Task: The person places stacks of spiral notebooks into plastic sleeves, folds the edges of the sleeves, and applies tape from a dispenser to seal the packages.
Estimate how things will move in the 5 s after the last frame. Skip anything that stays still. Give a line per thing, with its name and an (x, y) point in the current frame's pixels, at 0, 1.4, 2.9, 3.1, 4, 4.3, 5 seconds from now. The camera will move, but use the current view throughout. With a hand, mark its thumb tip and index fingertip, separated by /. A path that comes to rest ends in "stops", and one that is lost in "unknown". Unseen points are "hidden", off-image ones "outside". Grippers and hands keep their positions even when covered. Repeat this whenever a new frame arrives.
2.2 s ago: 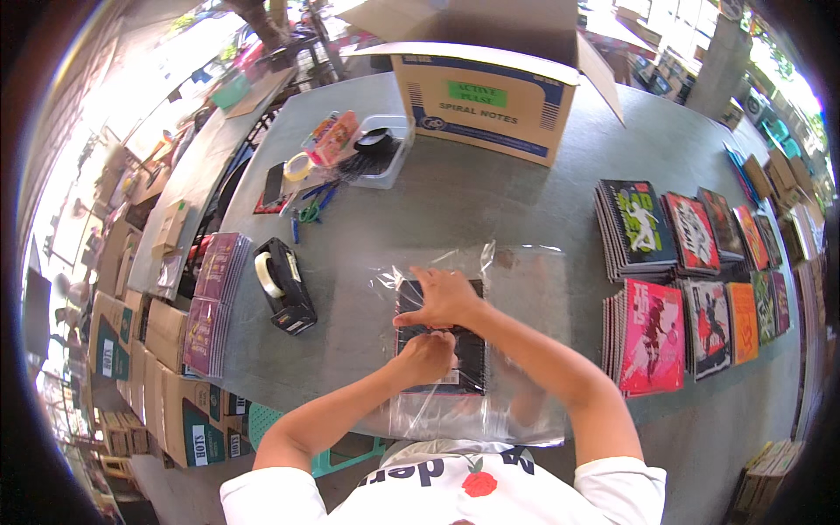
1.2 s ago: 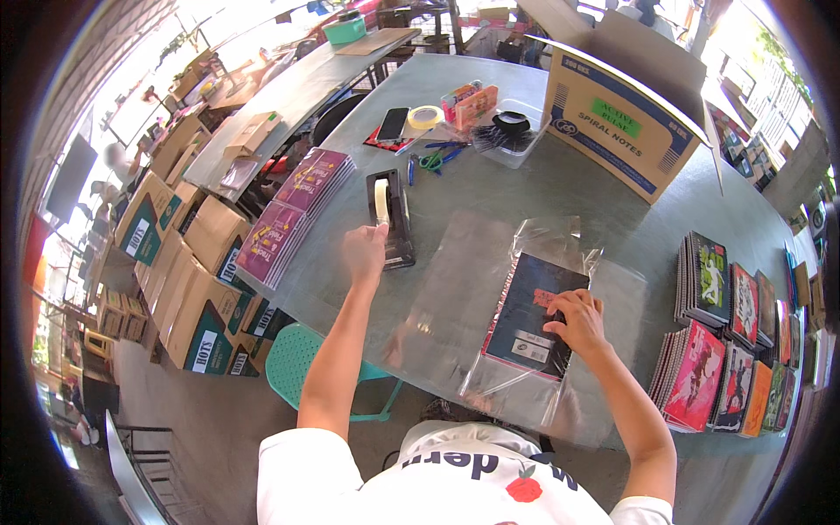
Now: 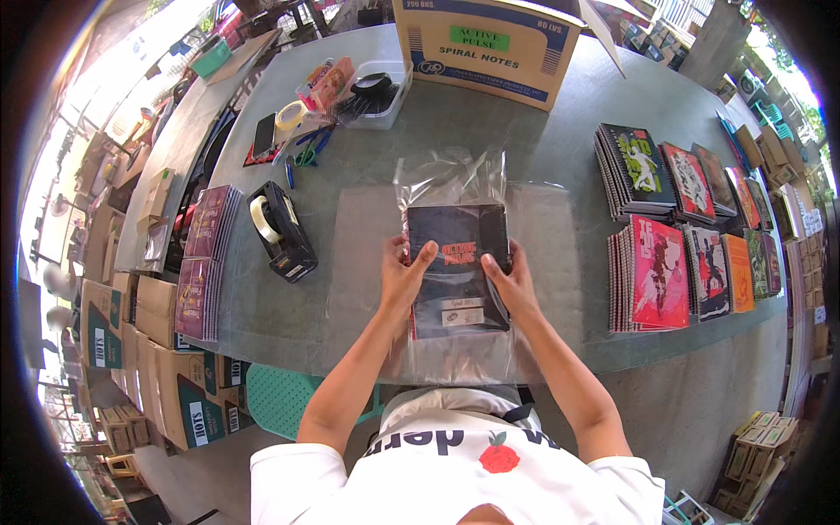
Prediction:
plastic-wrapped stack of spiral notebooks: (458, 269) (469, 280) (464, 279) (464, 286) (434, 287) (433, 286) (401, 317)
left hand: (434, 246)/(415, 239) (399, 303)/(412, 296) (439, 289)/(458, 262) (427, 317)/(444, 300) (289, 252)/(296, 260) (358, 299)/(358, 303) (501, 324)/(516, 311)
right hand: (481, 256)/(501, 238) (486, 317)/(482, 291) (488, 294)/(476, 249) (503, 336)/(486, 302) (497, 306)/(458, 272) (495, 305)/(457, 271) (455, 312)/(424, 220)

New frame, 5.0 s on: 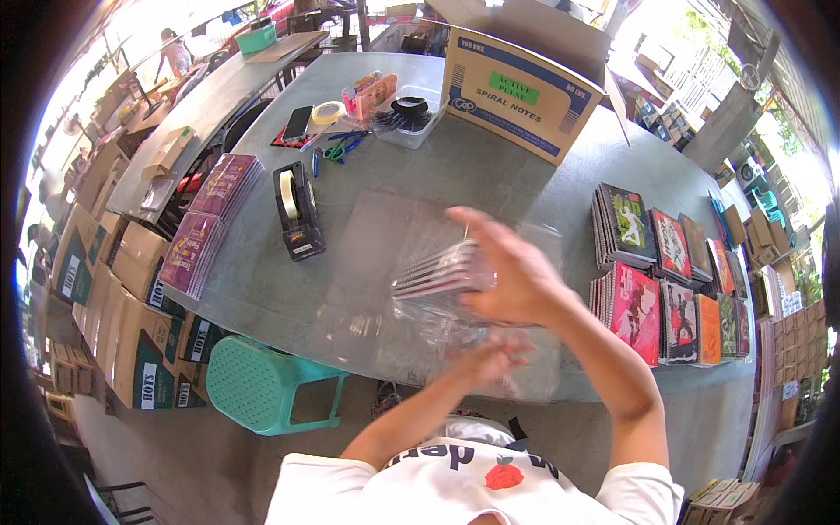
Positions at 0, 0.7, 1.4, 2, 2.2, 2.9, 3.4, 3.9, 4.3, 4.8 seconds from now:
plastic-wrapped stack of spiral notebooks: (446, 278) (514, 308) (512, 291) (494, 296) (495, 285) (510, 279) (493, 289) stops
left hand: (496, 339)/(510, 333) (438, 274)/(449, 276) (496, 340)/(517, 283) (451, 322)/(470, 303) (453, 296)/(449, 293) (494, 371)/(542, 328) (452, 277)/(469, 275) (489, 271)/(498, 261) (478, 268)/(480, 248) (488, 309)/(492, 245)
right hand: (477, 300)/(472, 216) (615, 314)/(591, 281) (501, 311)/(566, 263) (476, 335)/(498, 324) (522, 345)/(565, 330) (518, 369)/(553, 347) (519, 330)/(513, 298) (500, 335)/(488, 305) (506, 337)/(492, 308) (497, 318)/(499, 303)

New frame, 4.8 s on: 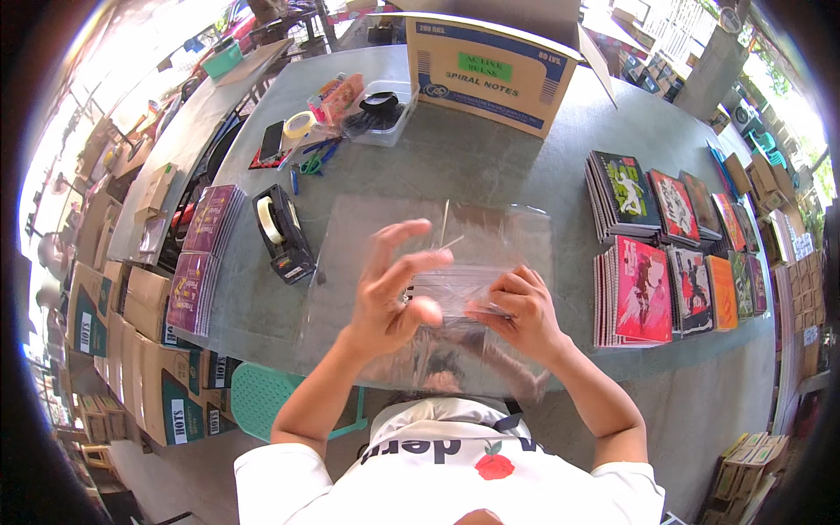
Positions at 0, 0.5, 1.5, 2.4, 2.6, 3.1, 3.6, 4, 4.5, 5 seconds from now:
plastic-wrapped stack of spiral notebooks: (462, 294) (467, 293) (472, 296) (463, 297) (466, 301) (458, 348) (204, 251) (165, 236) (209, 216) (208, 208)
left hand: (458, 325)/(448, 258) (440, 298)/(443, 263) (294, 262)/(279, 254) (454, 331)/(463, 346) (457, 327)/(454, 334) (420, 369)/(409, 335) (185, 332)/(156, 272) (140, 252)/(129, 250) (181, 226)/(190, 229) (211, 229)/(208, 234)
right hand: (478, 322)/(477, 306) (482, 290)/(497, 271) (492, 322)/(491, 310) (487, 321)/(484, 307) (482, 338)/(486, 322) (498, 358)/(482, 357) (250, 237)/(241, 245) (184, 223)/(186, 230) (210, 228)/(247, 224) (216, 193)/(231, 194)

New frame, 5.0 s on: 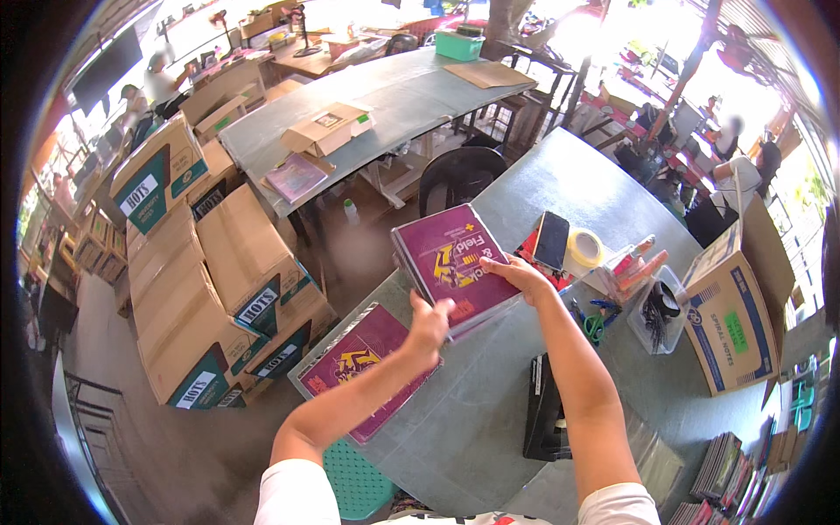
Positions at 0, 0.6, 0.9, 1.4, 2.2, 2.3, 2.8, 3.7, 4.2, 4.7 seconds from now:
plastic-wrapped stack of spiral notebooks: (455, 266) (458, 286) (451, 288) stops
wrapped purple notebook pack: (459, 291) (449, 317) (447, 327) (447, 327) hidden hidden hidden hidden hidden hidden
wrapped purple notebook pack: (364, 369) (364, 369) (365, 384) (390, 367) stops
bunch of assorted spiral notebooks: hidden hidden hidden hidden hidden hidden hidden outside (724, 515) outside
left hand: (450, 304)/(424, 288) (400, 352)/(377, 314) (349, 398)/(314, 372) (375, 393)/(332, 374) (353, 358)/(319, 332) (377, 360)/(343, 334) (690, 488)/(688, 478) (734, 482)/(739, 466) (725, 465)/(731, 451) outside/(699, 523)
right hand: (479, 260)/(480, 263) (491, 266)/(496, 245) (385, 410)/(407, 380) (523, 251)/(524, 263) (503, 296)/(506, 280) (511, 355)/(525, 323) outside unknown

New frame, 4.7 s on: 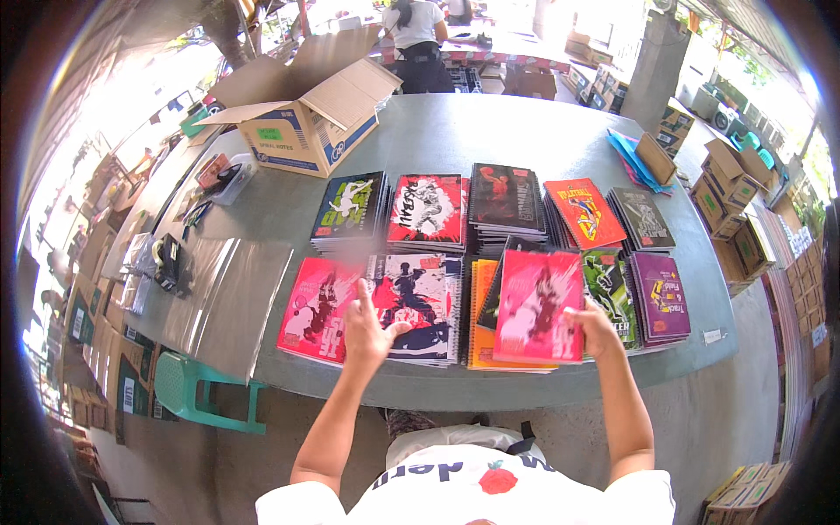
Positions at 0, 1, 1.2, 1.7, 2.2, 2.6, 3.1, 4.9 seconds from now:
bunch of assorted spiral notebooks: (539, 307) (589, 313) (601, 300) (585, 305) (612, 335) (619, 335) (621, 378) (593, 381)
left hand: (403, 322)/(357, 282) (496, 294)/(500, 275) (566, 349)/(576, 323) (521, 228)/(519, 224) (380, 231)/(356, 213) (604, 255)/(620, 251) (554, 224)/(577, 221) (651, 247)/(650, 225)
right hand: (561, 311)/(561, 298) (622, 310)/(615, 298) (637, 296)/(615, 295) (616, 312)/(613, 297) (637, 336)/(630, 322) (651, 335)/(626, 332) (642, 394)/(636, 382) (622, 401)/(614, 389)

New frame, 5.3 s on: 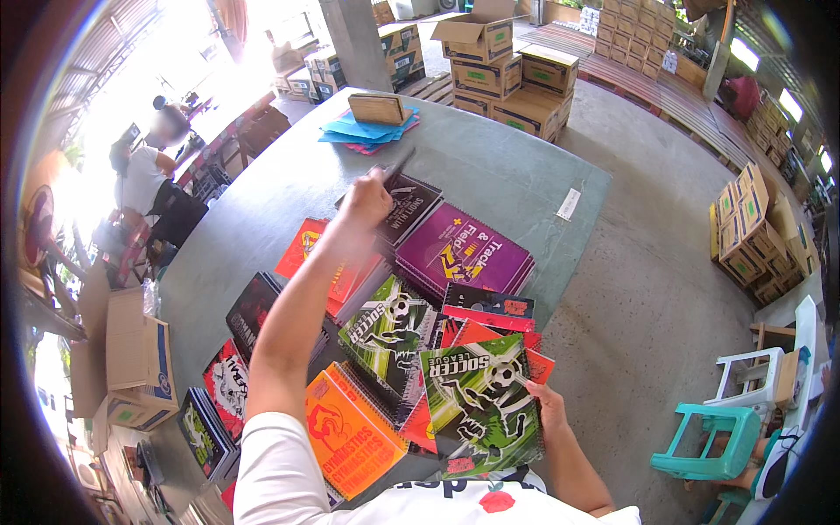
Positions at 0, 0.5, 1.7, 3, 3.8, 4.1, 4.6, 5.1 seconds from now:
bunch of assorted spiral notebooks: (480, 400) (470, 395) (465, 376) outside outside outside outside outside
left hand: (382, 194)/(383, 184) (459, 271)/(484, 259) (492, 262)/(477, 246) outside outside outside outside outside
right hand: (524, 386)/(512, 373) (503, 403)/(505, 376) (526, 369)/(500, 354) outside outside outside outside outside

